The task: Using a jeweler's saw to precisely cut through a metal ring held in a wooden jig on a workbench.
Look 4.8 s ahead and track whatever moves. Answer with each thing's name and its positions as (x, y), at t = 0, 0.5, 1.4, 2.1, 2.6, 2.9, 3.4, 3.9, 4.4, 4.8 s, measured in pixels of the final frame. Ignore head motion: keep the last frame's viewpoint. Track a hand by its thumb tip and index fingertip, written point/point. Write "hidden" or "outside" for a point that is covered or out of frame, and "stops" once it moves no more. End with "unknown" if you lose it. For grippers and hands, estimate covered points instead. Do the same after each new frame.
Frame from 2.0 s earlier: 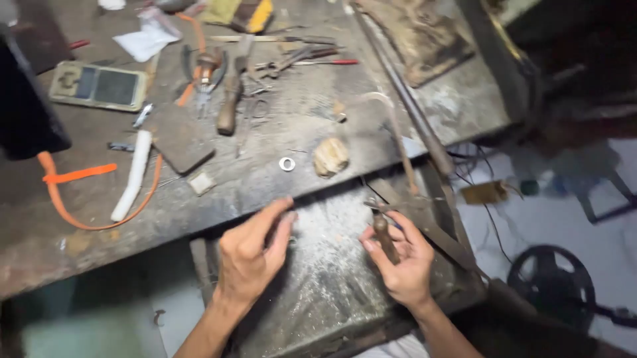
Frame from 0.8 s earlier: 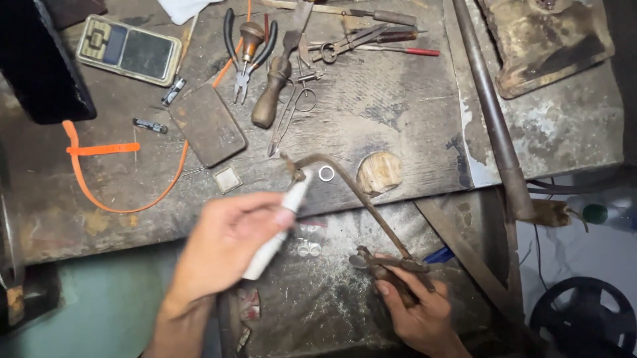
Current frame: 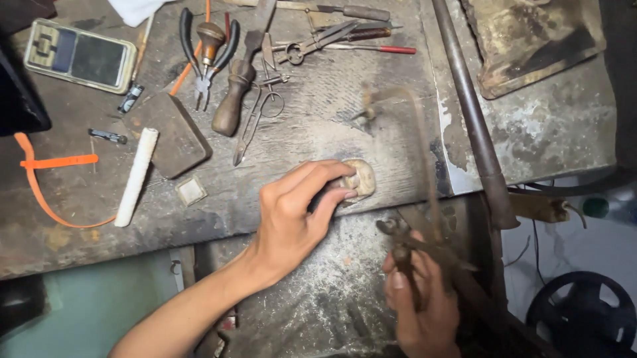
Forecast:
jeweler's saw: (431, 189) (403, 176) (393, 175) (397, 204) (397, 195) (422, 203) (399, 189) (410, 213) (401, 196) (405, 219)
left hand: (353, 188)/(351, 171) (356, 189)/(349, 183) (346, 183)/(352, 183) (346, 184)/(352, 182) (349, 185)/(355, 184) (349, 184)/(356, 179) (347, 184)/(354, 182) (347, 185)/(353, 180) (350, 182)/(355, 179) (353, 184)/(354, 187)
right hand: (395, 277)/(405, 237) (385, 256)/(385, 237) (375, 252)/(377, 235) (389, 283)/(389, 265) (387, 276)/(388, 258) (401, 289)/(404, 272) (391, 270)/(392, 253) (396, 295)/(398, 276) (389, 279)/(391, 260) (395, 297)/(397, 283)

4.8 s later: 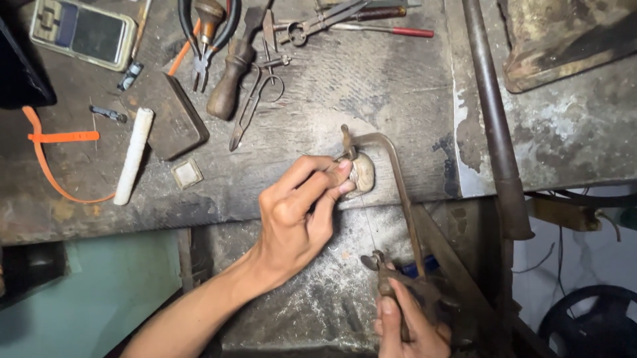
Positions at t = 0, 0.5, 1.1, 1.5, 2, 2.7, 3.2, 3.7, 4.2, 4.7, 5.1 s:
jeweler's saw: (408, 217) (400, 202) (421, 192) (405, 185) (407, 199) (402, 192) (403, 204) (414, 197) (404, 195) (404, 204) (405, 206)
left hand: (346, 178)/(347, 181) (343, 176)/(348, 176) (343, 180)/(348, 164) (340, 181)/(344, 178) (337, 179)/(341, 183) (340, 177)/(340, 186) (341, 178)/(340, 187) (346, 182)/(348, 176) (341, 179)/(346, 175) stops
right hand: (388, 298)/(392, 282) (376, 284)/(381, 265) (392, 279)/(399, 261) (383, 275)/(388, 254) (390, 283)/(391, 265) (381, 276)/(383, 256) (383, 285)/(387, 268) (389, 282)/(393, 264) (386, 279)/(391, 261) (383, 290)/(387, 272) (387, 289)/(389, 273)

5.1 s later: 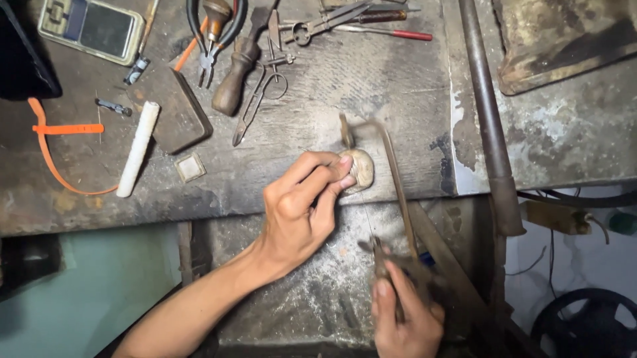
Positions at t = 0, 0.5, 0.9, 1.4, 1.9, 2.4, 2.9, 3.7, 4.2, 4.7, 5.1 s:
jeweler's saw: (402, 204) (403, 206) (399, 197) (413, 198) (403, 192) (400, 188) (402, 202) (399, 203) (412, 194) (404, 193) (407, 203)
left hand: (342, 172)/(347, 175) (345, 174)/(348, 173) (340, 174)/(346, 175) (342, 179)/(350, 167) (338, 175)/(342, 175) (345, 174)/(346, 174) (343, 174)/(346, 173) (343, 173)/(347, 175) (346, 177)/(348, 168) (339, 174)/(337, 187) (340, 171)/(336, 187)
right hand: (384, 283)/(386, 268) (382, 285)/(385, 269) (377, 276)/(379, 259) (386, 278)/(393, 261) (385, 276)/(391, 257) (384, 270)/(386, 252) (388, 283)/(387, 269) (378, 283)/(384, 268) (389, 276)/(394, 259) (385, 275)/(390, 258) (384, 283)/(388, 268)

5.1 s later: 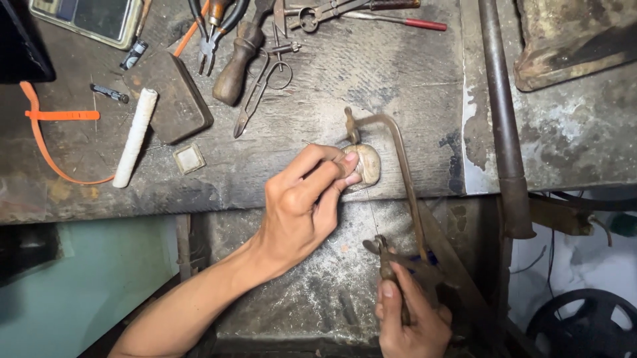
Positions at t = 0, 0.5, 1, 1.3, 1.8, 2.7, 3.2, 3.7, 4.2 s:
jeweler's saw: (413, 202) (409, 200) (406, 191) (432, 199) (415, 185) (410, 198) (404, 190) (420, 191) (413, 187)
left hand: (347, 168)/(341, 185) (346, 169)/(341, 186) (352, 169)/(347, 181) (352, 171)/(354, 161) (351, 172)/(348, 175) (350, 169)/(352, 173) (350, 169)/(350, 176) (354, 176)/(357, 165) (352, 172)/(350, 178)
right hand: (386, 283)/(391, 267) (383, 283)/(386, 263) (377, 275)/(384, 255) (397, 283)/(403, 265) (389, 274)/(393, 251) (379, 287)/(387, 264) (374, 277)/(382, 254) (390, 279)/(396, 258) (388, 279)/(396, 255)

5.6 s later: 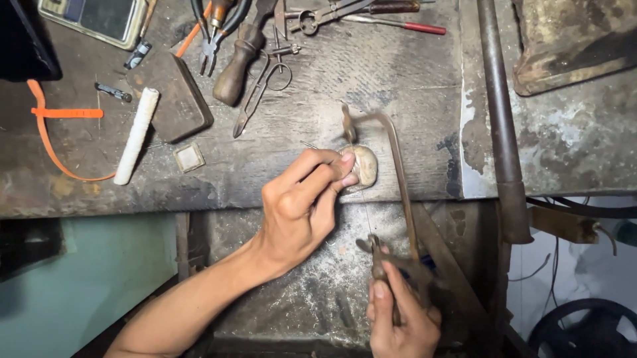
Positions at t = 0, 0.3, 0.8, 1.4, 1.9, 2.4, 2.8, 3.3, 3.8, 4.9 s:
jeweler's saw: (406, 202) (403, 207) (541, 199) (484, 137) (480, 95) (499, 142) (509, 178) (446, 182) (369, 210) (407, 216)
white wax stick: (136, 136) (136, 136) (136, 136) (136, 136) (136, 136) (136, 136) (136, 136) (134, 139) (277, 229) (127, 145)
silver ring: (353, 169) (353, 170) (344, 171) (336, 196) (340, 208) (301, 178) (294, 170) stops
left hand: (344, 171)/(346, 177) (346, 172)/(347, 175) (336, 179)/(337, 150) (325, 209)/(312, 155) (315, 215)/(307, 163) (296, 185)/(296, 159) (294, 226)/(249, 242) (125, 169)/(85, 143) (257, 265)/(262, 236) (123, 175)/(100, 156)
right hand: (380, 286)/(384, 268) (377, 293)/(383, 275) (430, 282)/(448, 246) (371, 242)/(416, 201) (349, 221)/(398, 177) (375, 236)/(402, 211) (387, 267)/(411, 245) (379, 267)/(398, 242) (354, 287)/(365, 271) (371, 288)/(383, 276)

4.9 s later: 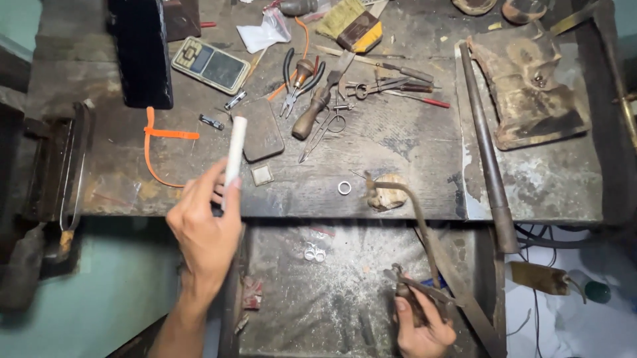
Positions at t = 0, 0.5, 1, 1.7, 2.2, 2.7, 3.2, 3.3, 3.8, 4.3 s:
jeweler's saw: (425, 239) (455, 246) (471, 248) (480, 250) (477, 247) (475, 247) (484, 248) (485, 250) (485, 245) (487, 244)
white wax stick: (235, 159) (224, 143) stops
silver ring: (344, 188) (344, 188) (344, 188) (375, 166) (377, 171) (374, 170) (375, 170) (375, 171) (349, 147) (320, 144)
left hand: (235, 179)/(227, 162) (225, 155)/(216, 137) (354, 207)/(355, 181) (380, 173)/(377, 144) (382, 181)/(380, 152) (376, 176)/(378, 163) (378, 178)/(378, 153) (379, 178)/(378, 148) (362, 167)/(364, 153) (325, 156)/(334, 150)
right hand: (396, 301)/(406, 290) (414, 301)/(424, 288) (418, 303)/(437, 288) (422, 302)/(437, 284) (420, 300)/(439, 284) (418, 300)/(436, 283) (423, 301)/(432, 290) (423, 302)/(434, 291) (421, 299)/(437, 286) (423, 301)/(437, 286)

